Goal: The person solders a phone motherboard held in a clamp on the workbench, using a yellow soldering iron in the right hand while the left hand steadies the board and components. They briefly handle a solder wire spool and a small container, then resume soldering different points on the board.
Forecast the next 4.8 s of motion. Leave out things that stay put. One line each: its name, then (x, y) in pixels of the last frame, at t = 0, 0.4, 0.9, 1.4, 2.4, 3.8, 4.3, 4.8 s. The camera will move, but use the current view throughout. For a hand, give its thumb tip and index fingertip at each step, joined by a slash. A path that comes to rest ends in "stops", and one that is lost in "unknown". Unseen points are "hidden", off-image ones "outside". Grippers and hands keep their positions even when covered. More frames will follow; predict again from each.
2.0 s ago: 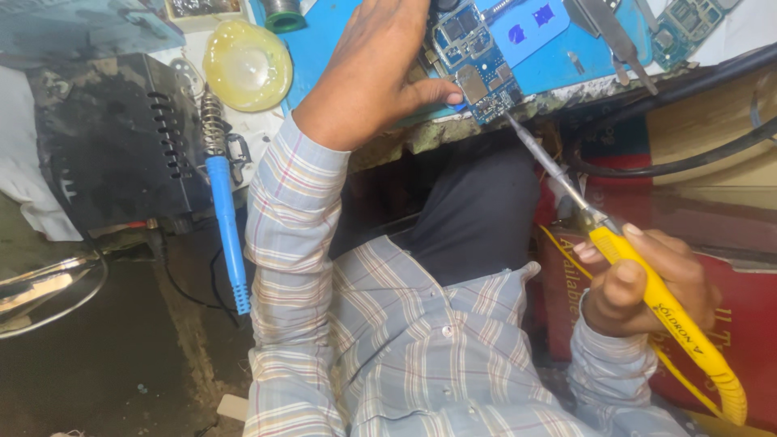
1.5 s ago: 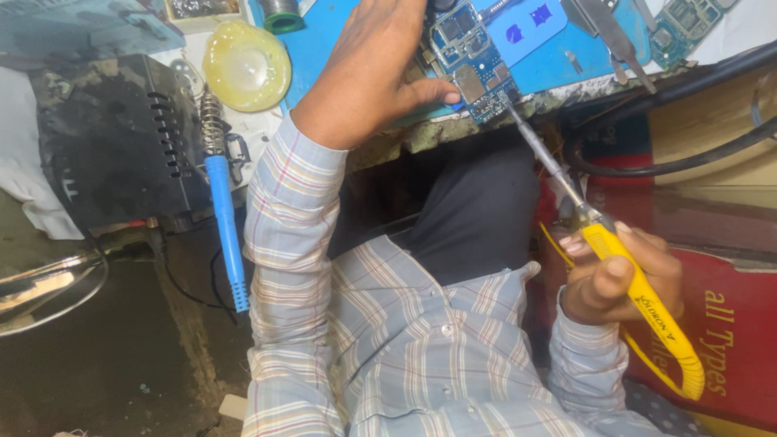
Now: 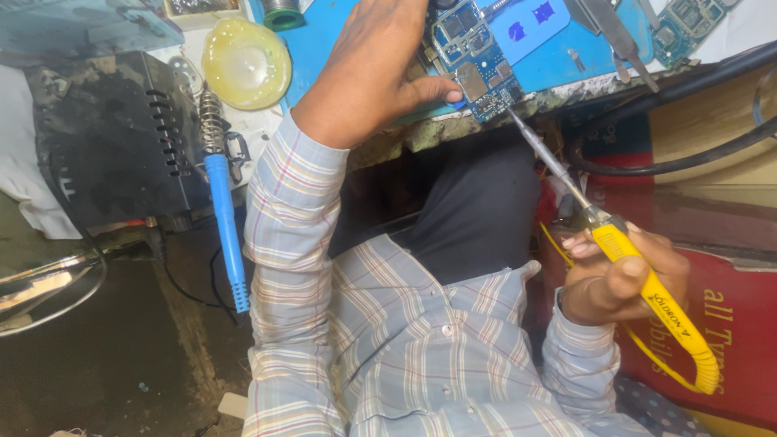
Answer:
yellow soldering iron: (611, 240) (621, 232) (606, 195) (597, 192) (554, 222) (589, 225) (620, 232) (636, 235)
right hand: (634, 264)/(638, 237) (656, 247)/(642, 232) (647, 202)/(613, 198) (630, 190)/(599, 192) (578, 228)/(548, 224) (625, 243)/(600, 216) (643, 254)/(637, 224) (662, 255)/(650, 224)

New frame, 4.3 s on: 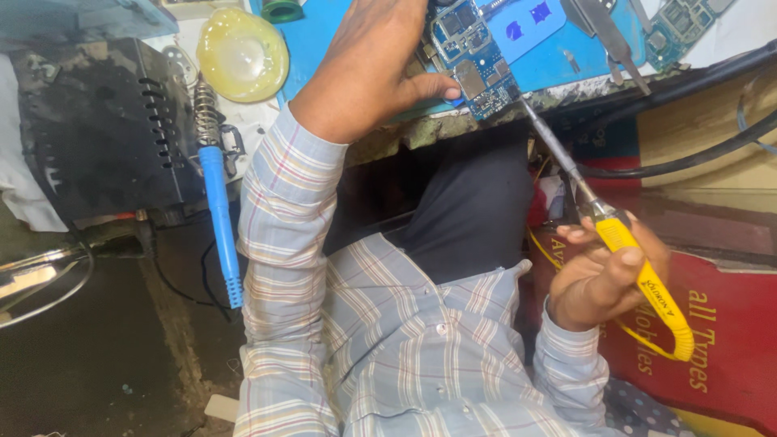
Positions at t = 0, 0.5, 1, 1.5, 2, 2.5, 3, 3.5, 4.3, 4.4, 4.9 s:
yellow soldering iron: (613, 232) (627, 235) (595, 215) (633, 191) (638, 199) (625, 190) (609, 194) (611, 198) (610, 196) stops
green solder wire spool: (282, 7) (282, 7) (282, 7) (282, 7) outside (459, 66) (459, 115) (466, 141) (474, 148) (475, 147) (466, 140)
left hand: (447, 89)/outside (450, 88)/outside (483, 204)/(472, 196) (343, 136)/(297, 100) (325, 14)/outside (450, 89)/(454, 31) (438, 132)/(462, 101) (442, 154)/(469, 131) (446, 162)/(472, 143) (446, 162)/(473, 142) (437, 153)/(460, 130)
right hand: (635, 254)/(629, 224) (653, 254)/(641, 224) (627, 217)/(598, 213) (672, 217)/(611, 209) (678, 221)/(633, 195) (665, 206)/(616, 186) (653, 199)/(600, 192) (654, 202)/(598, 201) (652, 199)/(594, 198) stops

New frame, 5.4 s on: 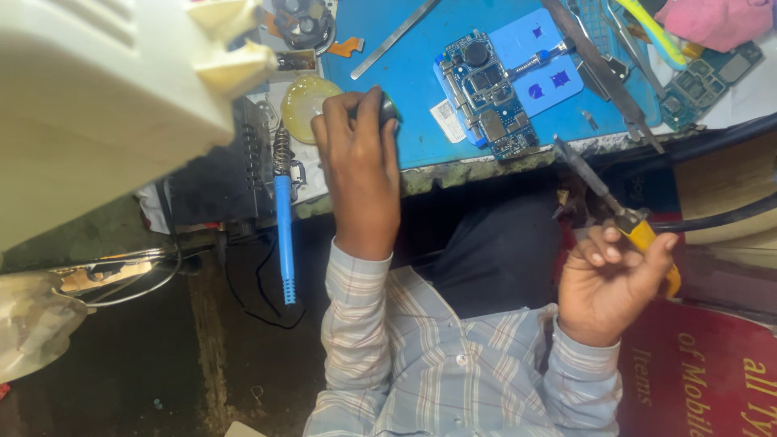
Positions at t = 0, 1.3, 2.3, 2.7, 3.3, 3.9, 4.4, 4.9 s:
yellow soldering iron: (640, 233) (630, 255) (627, 256) (664, 253) (733, 245) (641, 241) (665, 237) (678, 255)
left hand: (392, 122)/(376, 83) (472, 144)/(478, 129) (471, 147)/(476, 132) (468, 145)/(475, 133) (475, 142)/(474, 133) (450, 122)/(442, 109) (444, 123)/(439, 111) (443, 123)/(435, 113)
right hand: (676, 245)/(627, 243) (644, 276)/(654, 245) (645, 272)/(656, 248) (704, 269)/(698, 250) outside/(724, 250) (644, 250)/(663, 235) (683, 257)/(695, 241) (685, 263)/(699, 249)

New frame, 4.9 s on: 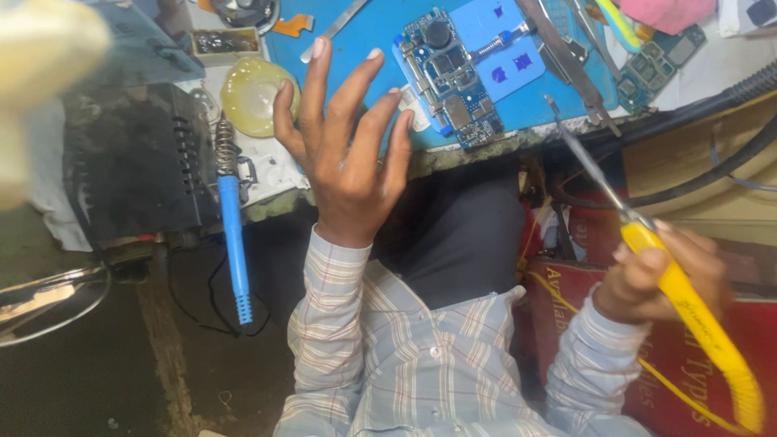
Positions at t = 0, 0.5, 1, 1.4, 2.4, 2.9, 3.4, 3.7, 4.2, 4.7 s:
yellow soldering iron: (640, 238) (621, 261) (549, 232) (527, 181) (478, 185) (472, 174) stops
flat metal file: (566, 59) (566, 59) (566, 59) (566, 59) (583, 184) (579, 189) (588, 155) (593, 168) (624, 121) (589, 155)
left hand: (406, 112)/(397, 100) (561, 280)/(568, 253) (561, 239)/(560, 241) (544, 182)/(539, 187) (497, 186)/(480, 178) (487, 171)/(474, 164) (487, 171)/(478, 161) (488, 169)/(478, 163) (485, 170)/(474, 153) (485, 173)/(473, 158)
right hand: (648, 247)/(658, 231) (623, 277)/(627, 259) (519, 339)/(512, 302) (632, 123)/(637, 102) (581, 219)/(566, 207) (574, 220)/(553, 233) (598, 185)/(578, 207) (599, 193)/(577, 214) (621, 164)/(595, 192) (603, 185)/(584, 211)

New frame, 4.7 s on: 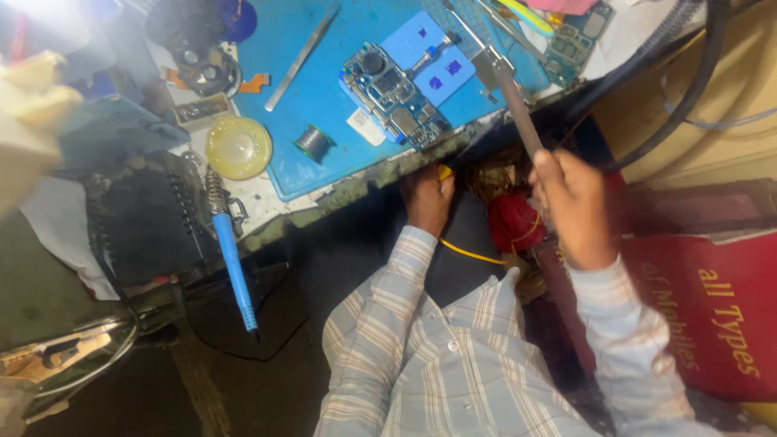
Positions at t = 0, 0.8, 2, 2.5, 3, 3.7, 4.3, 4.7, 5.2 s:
yellow soldering iron: (444, 172) (442, 171) (443, 174) (442, 173) (441, 172) (443, 173) (515, 204) (536, 218) (575, 210)
flat metal file: (526, 131) (529, 83) (531, 141) (534, 141) (548, 116) (541, 61) (496, 33) stops
left hand: (455, 171)/(441, 160) (454, 168)/(441, 158) (453, 170)/(440, 157) (452, 170)/(439, 156) (451, 168)/(438, 157) (452, 170)/(439, 154) (526, 212)/(523, 200) (526, 230)/(518, 214) (509, 241)/(502, 208)
right hand: (545, 154)/(539, 181) (551, 122)/(545, 151) (548, 163)/(540, 190) (549, 167)/(539, 192) (556, 140)/(543, 167) (553, 80)/(545, 96) (539, 275)/(511, 282) (563, 251)/(514, 230) (580, 234)/(595, 213)

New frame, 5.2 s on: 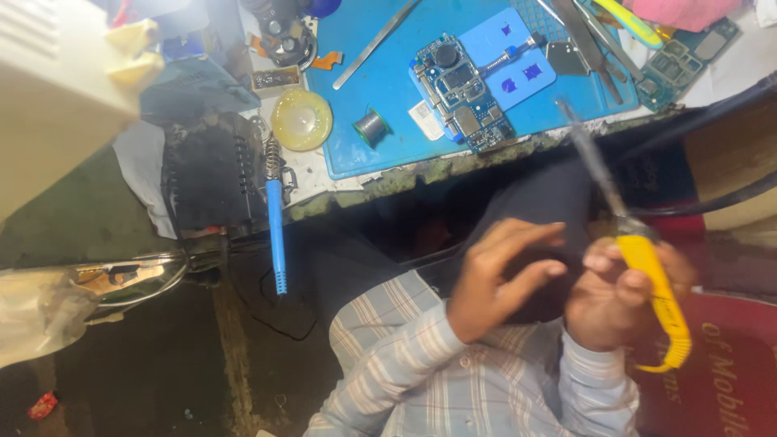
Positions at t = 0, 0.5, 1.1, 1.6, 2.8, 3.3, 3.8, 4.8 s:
yellow soldering iron: (635, 248) (726, 213) (772, 148) (760, 131) (744, 128) (738, 63) (746, 132) (730, 117)
phone motherboard in blue clamp: (465, 89) (465, 89) (465, 89) (465, 89) (449, 79) (452, 84) stops
left hand: (552, 266)/(552, 230) (388, 141)/(356, 99) (491, 151)/(455, 94) (469, 154)/(437, 96) (447, 42)/(426, 4) (445, 46)/(430, 3) (410, 118)/(393, 76) (415, 133)/(384, 69)
right hand: (635, 276)/(659, 256) (727, 246)/(715, 233) outside/(725, 174) outside/(728, 164) outside/(706, 150) outside/(716, 157) outside/(725, 145) (766, 164)/(695, 151)

